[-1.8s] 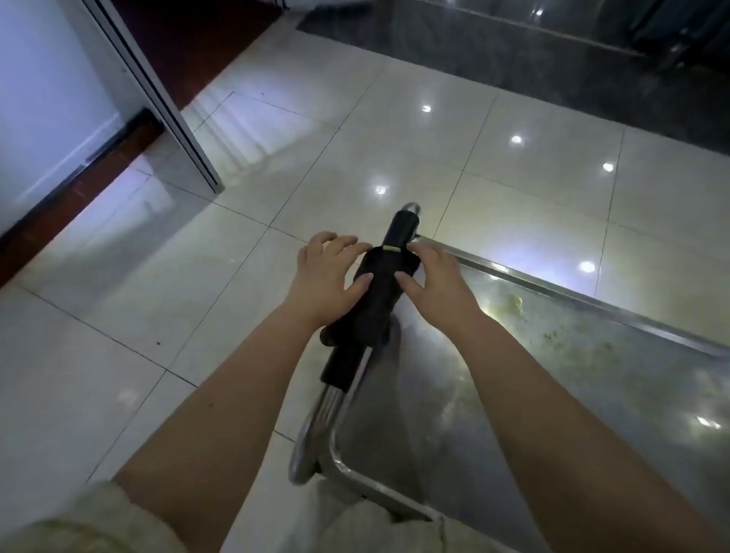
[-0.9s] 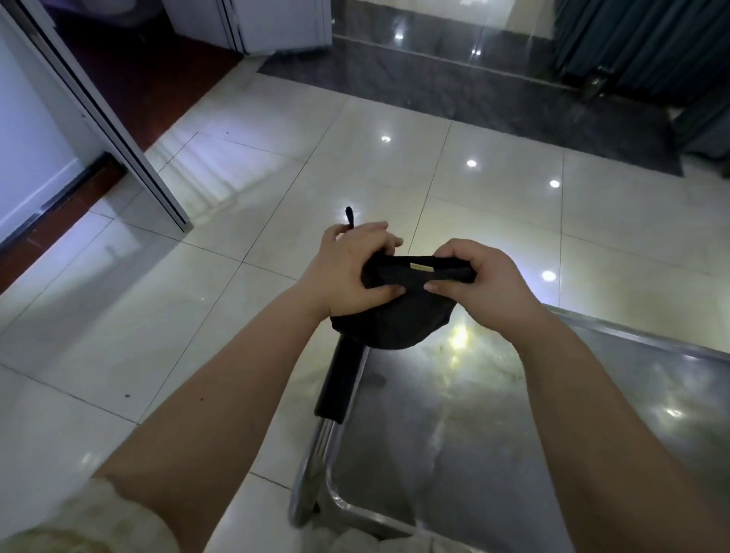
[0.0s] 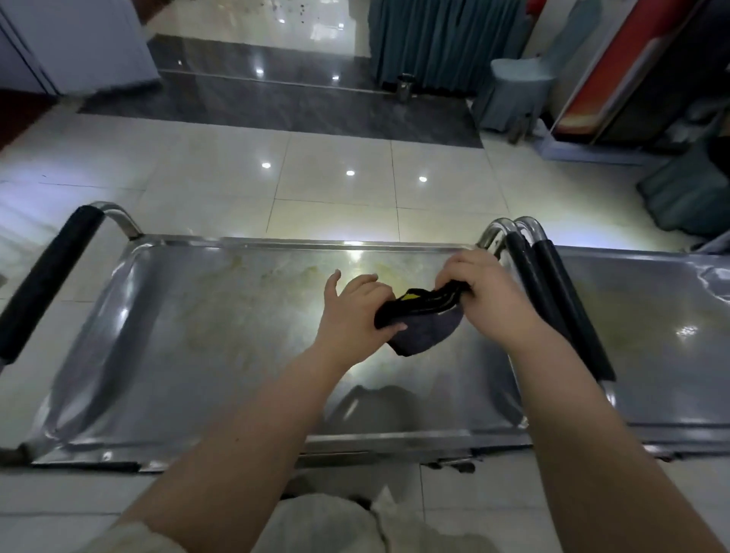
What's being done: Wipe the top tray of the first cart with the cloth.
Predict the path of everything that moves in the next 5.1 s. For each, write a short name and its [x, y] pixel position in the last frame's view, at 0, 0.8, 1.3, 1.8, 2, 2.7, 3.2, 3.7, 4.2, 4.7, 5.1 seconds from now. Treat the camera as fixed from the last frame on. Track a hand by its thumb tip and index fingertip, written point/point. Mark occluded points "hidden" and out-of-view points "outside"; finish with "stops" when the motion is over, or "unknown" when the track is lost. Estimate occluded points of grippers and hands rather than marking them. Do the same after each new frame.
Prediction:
dark gray cloth with hanging loop: [422, 319] [423, 343] [456, 366] [457, 399] [460, 398] [448, 296] [443, 272] [441, 395] [426, 355] [387, 306] [378, 307]
left hand: [400, 327]/[389, 307] [394, 357]/[421, 317] [417, 357]/[418, 343] [395, 338]/[396, 318] [382, 310]/[380, 289] [378, 308]/[377, 287] [380, 306]/[376, 287] [376, 302]/[375, 284] [323, 292]/[322, 273] stops
right hand: [469, 294]/[438, 290] [443, 338]/[427, 335] [508, 363]/[501, 331] [453, 396]/[459, 364] [440, 408]/[444, 373] [428, 299]/[435, 277] [422, 276]/[430, 254] [418, 404]/[419, 368] [402, 359]/[408, 332] [364, 314]/[371, 288] [357, 308]/[366, 283]

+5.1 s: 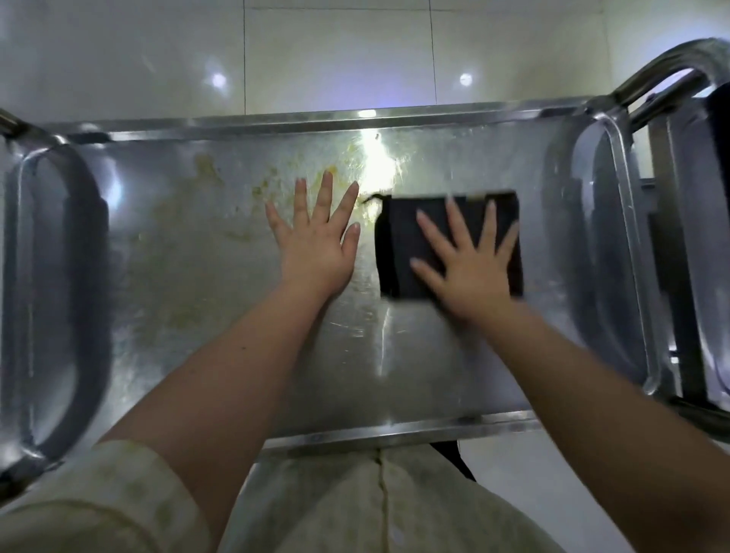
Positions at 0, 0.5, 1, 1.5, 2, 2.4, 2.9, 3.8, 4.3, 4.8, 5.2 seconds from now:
dark gray cloth with hanging loop: [448, 246] [450, 320] [599, 352] [409, 342] [359, 162] [365, 354] [339, 219] [337, 319] [414, 350] [235, 349] [225, 266]
left hand: [353, 220]/[349, 182] [353, 219]/[347, 181] [356, 221]/[350, 183] [337, 216]/[333, 178] [250, 207]/[241, 170] [248, 204]/[239, 167] [246, 195]/[238, 155] [244, 191]/[235, 154] [245, 193]/[235, 156] [239, 259]/[245, 215] [269, 271]/[266, 221]
right hand: [416, 255]/[429, 206] [413, 339]/[423, 288] [560, 354]/[578, 312] [374, 362]/[383, 308] [321, 177]/[333, 130] [330, 386]/[331, 331] [303, 239]/[315, 189] [300, 347]/[307, 290] [376, 365]/[391, 316] [274, 291]/[292, 248] [312, 240]/[323, 203]

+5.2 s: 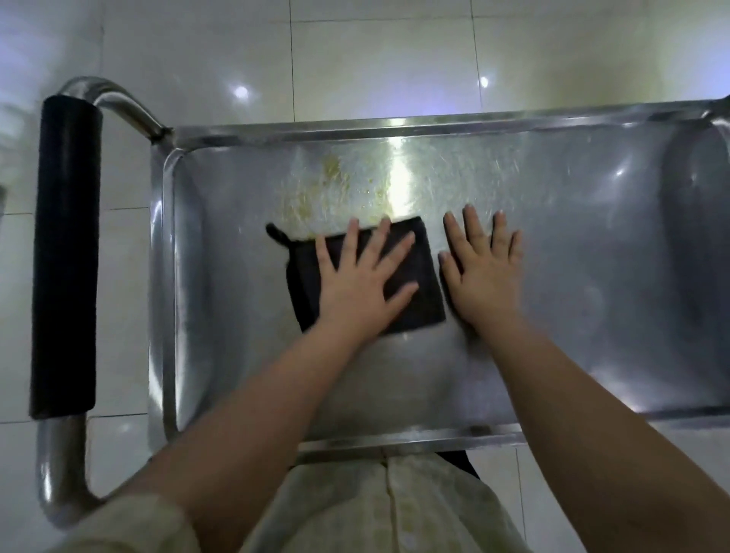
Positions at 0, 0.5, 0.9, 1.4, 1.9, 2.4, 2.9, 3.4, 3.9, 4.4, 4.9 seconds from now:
dark gray cloth with hanging loop: [365, 279] [361, 285] [375, 285] [394, 267] [399, 374] [406, 380] [441, 372] [377, 367] [228, 388] [242, 349] [258, 283]
left hand: [411, 284]/[404, 235] [410, 293]/[406, 246] [421, 291]/[404, 247] [438, 278]/[422, 235] [444, 381]/[422, 334] [458, 392]/[427, 339] [501, 395]/[472, 334] [432, 386]/[404, 329] [289, 400]/[253, 343] [305, 364]/[270, 307] [315, 301]/[286, 250]
right hand: [446, 253]/[452, 216] [446, 249]/[453, 211] [465, 261]/[473, 218] [469, 252]/[472, 213] [526, 350]/[523, 308] [529, 348]/[525, 306] [514, 357]/[525, 303] [442, 311]/[436, 273] [414, 318]/[429, 272] [358, 277]/[365, 234] [355, 273]/[364, 230]

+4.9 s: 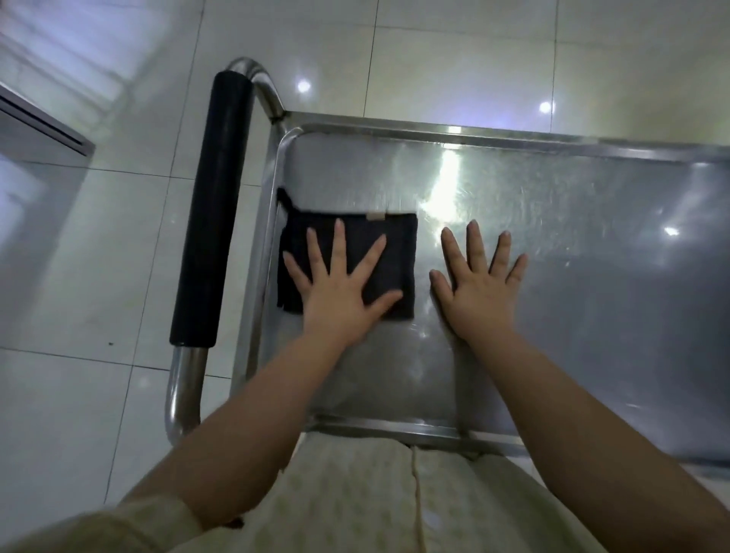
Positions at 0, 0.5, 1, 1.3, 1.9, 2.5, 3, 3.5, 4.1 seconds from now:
dark gray cloth with hanging loop: [348, 265] [342, 196] [322, 330] [333, 240] [360, 184] [555, 205] [695, 197] [608, 189] outside
left hand: [399, 291]/[378, 239] [393, 217]/[369, 164] [373, 355]/[347, 302] [381, 267]/[359, 211] [411, 202]/[389, 152] [519, 198]/[505, 156] [542, 197]/[532, 161] [533, 197]/[526, 163] [593, 206]/[591, 169]
right hand: [437, 271]/[452, 232] [446, 244]/[464, 205] [445, 247]/[464, 205] [445, 248]/[463, 207] [577, 292]/[596, 248] [587, 233]/[604, 192] [657, 192]/[676, 158] [567, 194]/[573, 156] [703, 201]/[722, 166]

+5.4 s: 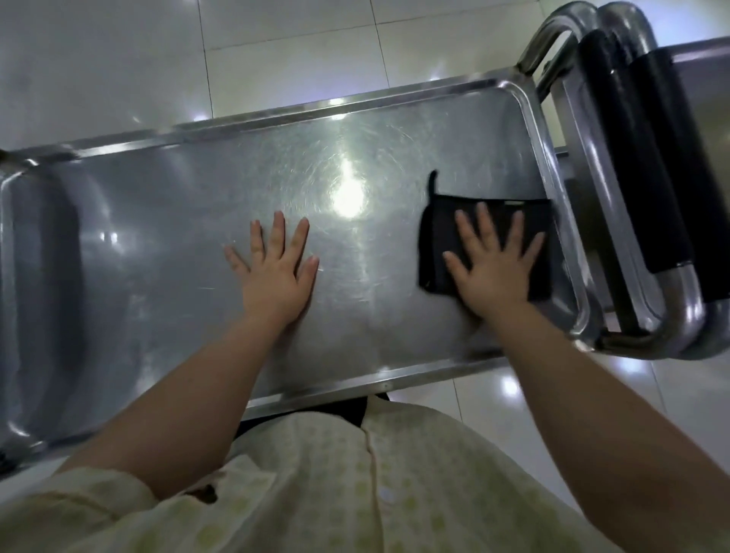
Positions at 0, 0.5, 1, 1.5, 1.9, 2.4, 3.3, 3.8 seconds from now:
dark gray cloth with hanging loop: [485, 247] [536, 276] [474, 309] [522, 305] [340, 330] [352, 339] [77, 363] [160, 372]
left hand: [310, 254]/[300, 219] [306, 255]/[299, 221] [306, 256]/[300, 223] [239, 338]/[227, 303] [237, 337]/[225, 302] [160, 362]/[147, 324] [126, 361]/[104, 320] [204, 390]/[193, 341]
right hand: [446, 252]/[462, 213] [502, 284]/[515, 243] [440, 324]/[445, 279] [485, 311]/[496, 269] [306, 354]/[310, 305] [314, 350]/[330, 301] [240, 355]/[258, 311] [243, 354]/[261, 308]

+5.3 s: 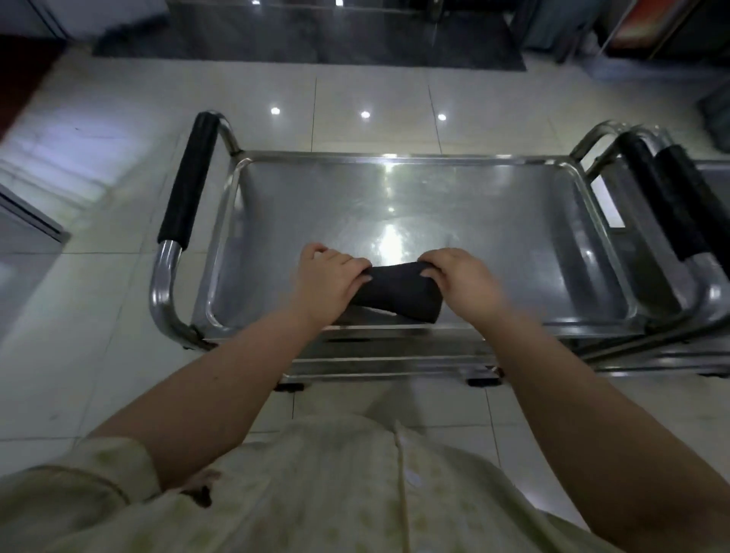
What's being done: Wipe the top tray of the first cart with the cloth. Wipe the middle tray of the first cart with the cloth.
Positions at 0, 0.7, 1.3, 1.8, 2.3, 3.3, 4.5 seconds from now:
dark gray cloth with hanging loop: [395, 290] [487, 454] [459, 342] [444, 341] [510, 335] [505, 329] [437, 272]
left hand: [363, 275]/[361, 269] [446, 447]/[450, 433] [438, 338]/[435, 330] [408, 331]/[410, 317] [413, 307]/[410, 289] [411, 308]/[412, 292] [400, 290]/[398, 273]
right hand: [427, 265]/[421, 260] [522, 443]/[513, 431] [487, 341]/[481, 333] [445, 341]/[441, 323] [491, 332]/[498, 314] [478, 322]/[492, 305] [416, 275]/[422, 255]

